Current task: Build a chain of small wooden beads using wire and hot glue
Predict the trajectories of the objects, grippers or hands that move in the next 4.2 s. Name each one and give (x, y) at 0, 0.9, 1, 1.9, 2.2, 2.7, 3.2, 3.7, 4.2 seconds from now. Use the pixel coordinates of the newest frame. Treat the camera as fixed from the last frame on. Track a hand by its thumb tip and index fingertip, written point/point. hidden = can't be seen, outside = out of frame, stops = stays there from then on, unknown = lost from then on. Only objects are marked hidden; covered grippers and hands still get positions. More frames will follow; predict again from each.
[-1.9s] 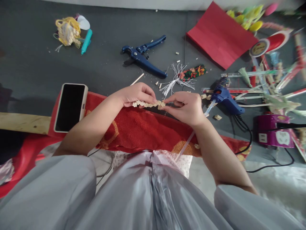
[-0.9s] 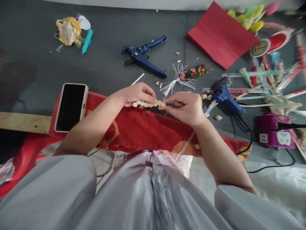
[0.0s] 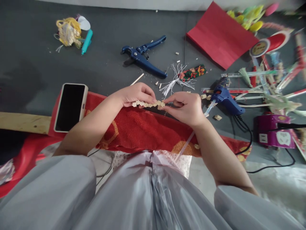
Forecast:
blue hot glue gun: (225, 98) (225, 98) (225, 98) (225, 98) (225, 98) (225, 98) (225, 98) (225, 98) (227, 92)
right hand: (159, 106)/(162, 104) (160, 106)/(161, 105) (159, 106)/(161, 105) (161, 105)/(161, 102) (161, 105)/(160, 104) (162, 105)/(160, 104) (169, 109)/(164, 108) (222, 95)/(218, 96) (223, 101)/(228, 93)

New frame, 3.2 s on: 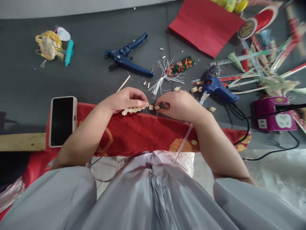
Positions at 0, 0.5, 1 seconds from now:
right hand: (161, 109)/(156, 108) (211, 86)/(209, 88) (215, 92)/(220, 83)

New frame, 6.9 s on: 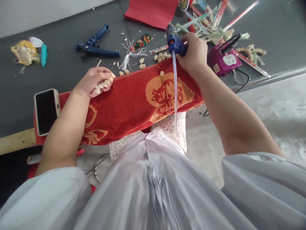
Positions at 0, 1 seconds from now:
chain of small wooden beads: (104, 84) (102, 72)
blue hot glue gun: (175, 43) (217, 55)
left hand: (112, 76)/(110, 76) (104, 65)/(108, 64)
right hand: (178, 56)/(178, 46) (208, 70)/(225, 67)

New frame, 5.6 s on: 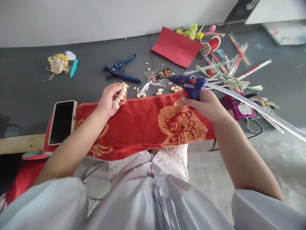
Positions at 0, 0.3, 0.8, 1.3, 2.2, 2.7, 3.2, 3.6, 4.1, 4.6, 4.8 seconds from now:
blue hot glue gun: (191, 84) (168, 67) (156, 79) (161, 81) (158, 85) (158, 85) (158, 85) (159, 83) (159, 83) (159, 80) (160, 80)
left hand: (123, 83)/(125, 88) (126, 83)/(126, 87) (127, 90)/(126, 91) (126, 87)/(127, 90) (128, 91)/(129, 95) (128, 93)/(128, 96) (127, 93)/(129, 96) (128, 93)/(129, 96) (127, 92)/(129, 97) (124, 83)/(129, 90) (123, 83)/(129, 90)
right hand: (178, 100)/(179, 96) (155, 83)/(162, 85) (150, 90)/(156, 98) (154, 91)/(161, 101) (152, 95)/(161, 104) (151, 95)/(163, 105) (152, 96)/(163, 105) (153, 93)/(163, 102) (153, 94)/(164, 104) (153, 91)/(156, 97) (153, 91)/(156, 97)

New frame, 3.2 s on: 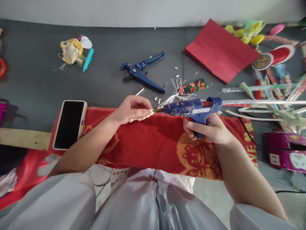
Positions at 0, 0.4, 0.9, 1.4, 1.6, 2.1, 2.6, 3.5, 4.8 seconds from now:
chain of small wooden beads: (142, 116) (143, 117) (143, 116) (142, 110) (143, 110) (142, 108) (142, 109) (136, 110) (137, 110)
blue hot glue gun: (194, 109) (197, 109) (196, 108) (198, 105) (200, 105) (202, 103) (201, 101) (189, 108) (189, 107)
left hand: (151, 114)/(150, 112) (152, 114)/(150, 113) (152, 113)/(150, 113) (150, 103)/(152, 106) (149, 101)/(152, 106) (148, 98)/(150, 103) (154, 103)/(147, 101) (149, 107)/(145, 106) (149, 107)/(146, 106)
right hand: (184, 125)/(192, 134) (188, 124)/(194, 133) (186, 125)/(194, 134) (188, 121)/(185, 123) (187, 120)/(185, 122) (188, 118)/(186, 120) (186, 114)/(185, 117) (177, 122)/(177, 121) (177, 121)/(178, 121)

